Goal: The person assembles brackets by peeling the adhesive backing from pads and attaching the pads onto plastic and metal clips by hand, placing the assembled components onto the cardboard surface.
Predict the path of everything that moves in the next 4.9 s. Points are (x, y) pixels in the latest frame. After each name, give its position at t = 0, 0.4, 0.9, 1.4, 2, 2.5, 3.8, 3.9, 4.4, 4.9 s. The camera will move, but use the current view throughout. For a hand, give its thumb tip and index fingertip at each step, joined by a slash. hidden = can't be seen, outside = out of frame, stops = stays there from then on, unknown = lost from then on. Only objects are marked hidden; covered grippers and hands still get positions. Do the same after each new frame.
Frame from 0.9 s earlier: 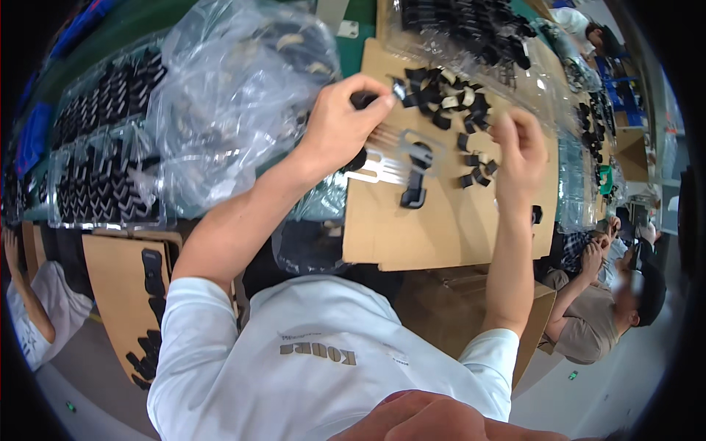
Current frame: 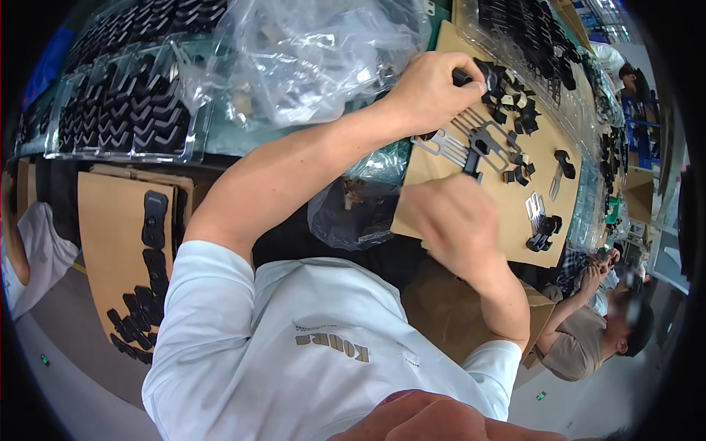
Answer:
black plastic clip with metal prong bracket: (466, 121) (450, 142) (447, 146) (448, 136) (442, 118) (438, 122) (451, 145) (451, 142) (448, 141) (441, 126)
small black adhesive pad: (489, 80) (485, 105) (477, 113) (493, 104) (505, 101) (516, 109) (488, 111) (488, 112) (485, 112) hidden
left hand: (473, 93)/(468, 94) (470, 112)/(467, 114) (465, 122)/(466, 122) (464, 106)/(464, 114) (448, 88)/(442, 79) (447, 91)/(450, 84) (456, 123)/(469, 123) (456, 119)/(470, 120) (454, 115)/(466, 114) (447, 109)/(460, 105)
right hand: (421, 204)/(415, 192) (501, 129)/(510, 103) (487, 119)/(490, 105) (493, 115)/(499, 97) (494, 121)/(503, 94) (516, 120)/(515, 102) (481, 117)/(486, 96) (482, 118)/(488, 97) (479, 114)/(485, 101) (505, 116)/(506, 112)

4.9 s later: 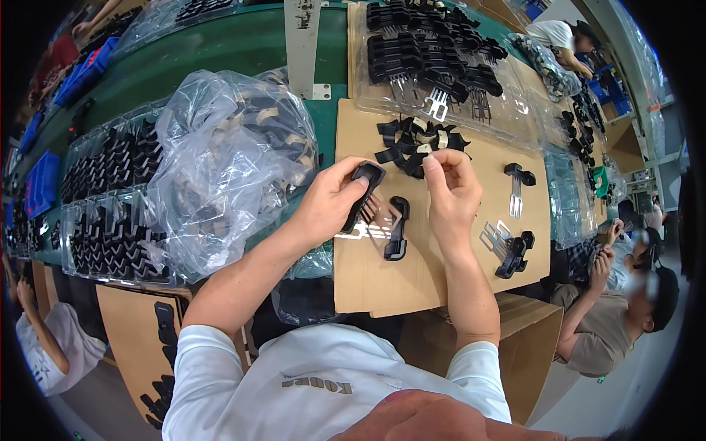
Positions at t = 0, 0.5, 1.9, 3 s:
right hand: (423, 166)/(424, 162) (400, 177)/(402, 174) (390, 182)/(393, 178) (389, 191)/(384, 175)

